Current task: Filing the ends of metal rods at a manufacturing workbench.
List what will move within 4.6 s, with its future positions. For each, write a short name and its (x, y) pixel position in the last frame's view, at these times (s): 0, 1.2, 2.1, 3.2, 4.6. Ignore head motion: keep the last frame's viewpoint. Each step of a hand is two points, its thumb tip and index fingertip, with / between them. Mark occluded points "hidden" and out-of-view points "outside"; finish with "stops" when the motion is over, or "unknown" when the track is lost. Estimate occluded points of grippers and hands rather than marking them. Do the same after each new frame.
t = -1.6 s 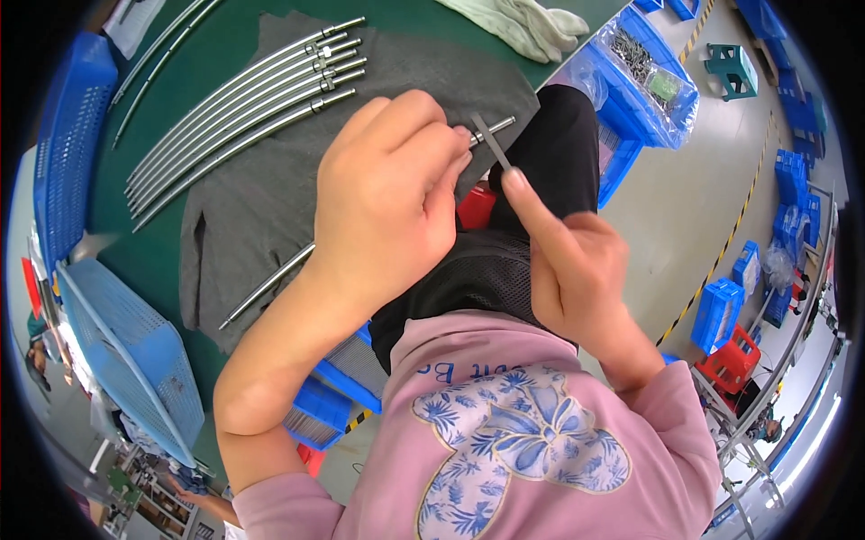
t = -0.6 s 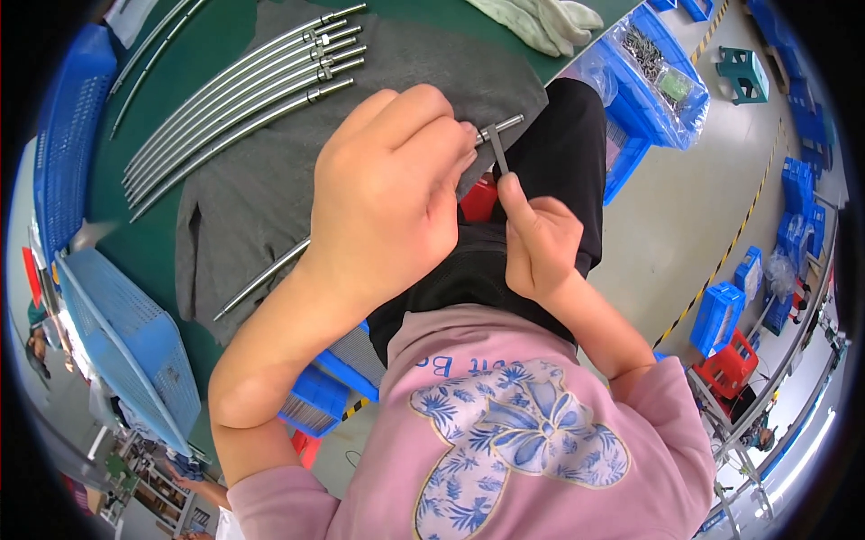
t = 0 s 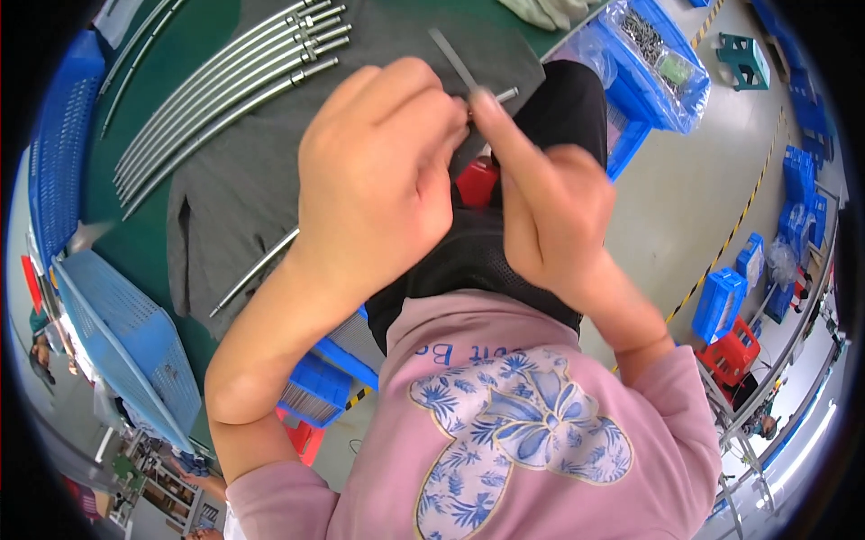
steel rod with collar: (361, 186) hidden (359, 177) (352, 174) (73, 268)
small flat metal file: (462, 73) (480, 120) (527, 174) hidden hidden
white work gloves: (547, 9) (547, 9) (547, 9) (477, 1) outside
dark grey cloth: (291, 146) (291, 146) (291, 146) (291, 146) (275, 175)
right hand: (509, 175)/(475, 106) (487, 176)/(466, 129) (532, 215)/(520, 180) (474, 62)/(526, 100) (400, 128)/(401, 68)

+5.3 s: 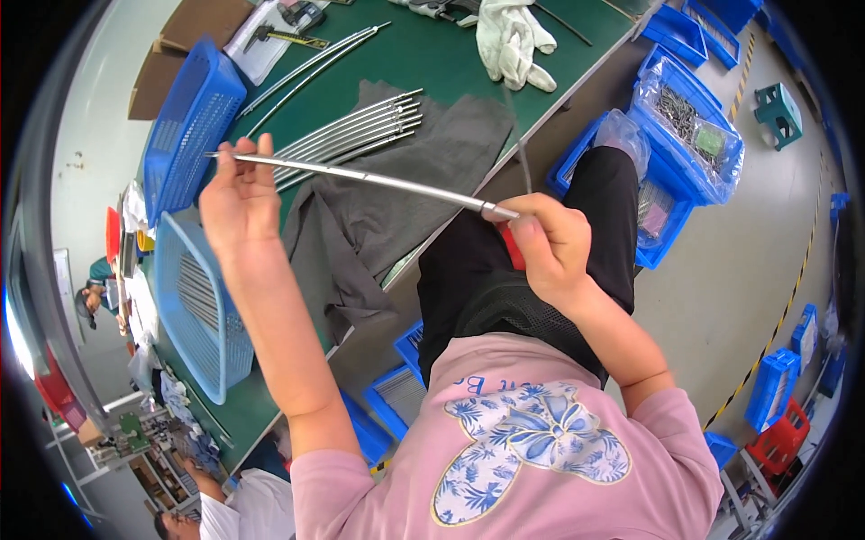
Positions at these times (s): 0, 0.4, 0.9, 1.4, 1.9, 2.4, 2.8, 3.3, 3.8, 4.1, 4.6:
steel rod with collar: (368, 177) (394, 188) (406, 198) (404, 212) (417, 211) (420, 220) stops
small flat metal file: (523, 162) (538, 125) (538, 126) (538, 89) (545, 143) (512, 168) (517, 184) (509, 173) (504, 155) (519, 175) (524, 193)
dark grey cloth: (378, 205) (378, 205) (378, 205) (380, 171) (381, 180) stops
left hand: (216, 153)/(228, 145) (281, 216)/(288, 207) (459, 205)/(461, 180) (454, 221)/(462, 202) (466, 196)/(470, 182) (479, 192)/(476, 181) (481, 193)/(483, 181) (482, 197)/(481, 189) (484, 189)/(482, 187) stops
right hand: (502, 225)/(490, 220) (519, 170)/(507, 187) (518, 185)/(506, 200) (507, 158)/(514, 134) (550, 226)/(544, 160) (531, 245)/(519, 180) (536, 254)/(513, 199) (547, 247)/(511, 195) (543, 247)/(507, 188) (535, 240)/(511, 194) (527, 234)/(508, 191)

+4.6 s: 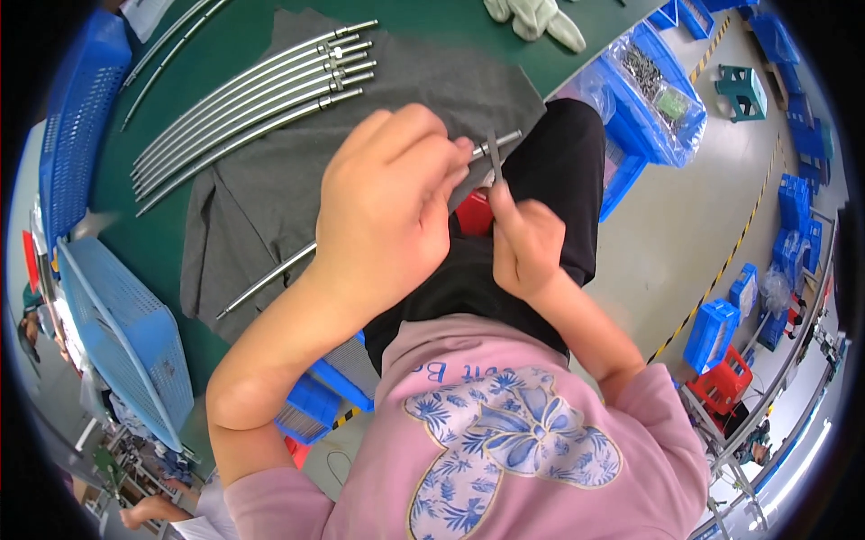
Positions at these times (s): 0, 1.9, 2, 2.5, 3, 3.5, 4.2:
small flat metal file: (496, 162) (491, 170) (491, 170) (474, 132) (462, 102) (466, 103) (499, 178)
right hand: (493, 209)/(480, 163) (504, 240)/(496, 195) (502, 240)/(492, 195) (502, 234)/(468, 170) (504, 204)/(474, 150) (526, 198)/(486, 142) (500, 240)/(485, 199)

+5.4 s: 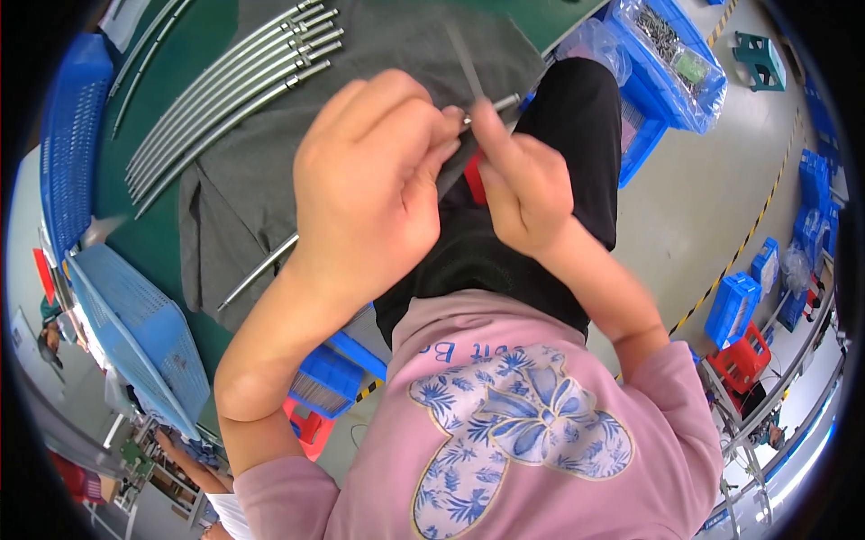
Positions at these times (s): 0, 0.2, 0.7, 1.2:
small flat metal file: (469, 70) (454, 53) (500, 154) (531, 146)
right hand: (471, 162)/(456, 115) (468, 149)/(445, 95) (510, 216)/(493, 179) (523, 219)/(527, 167)

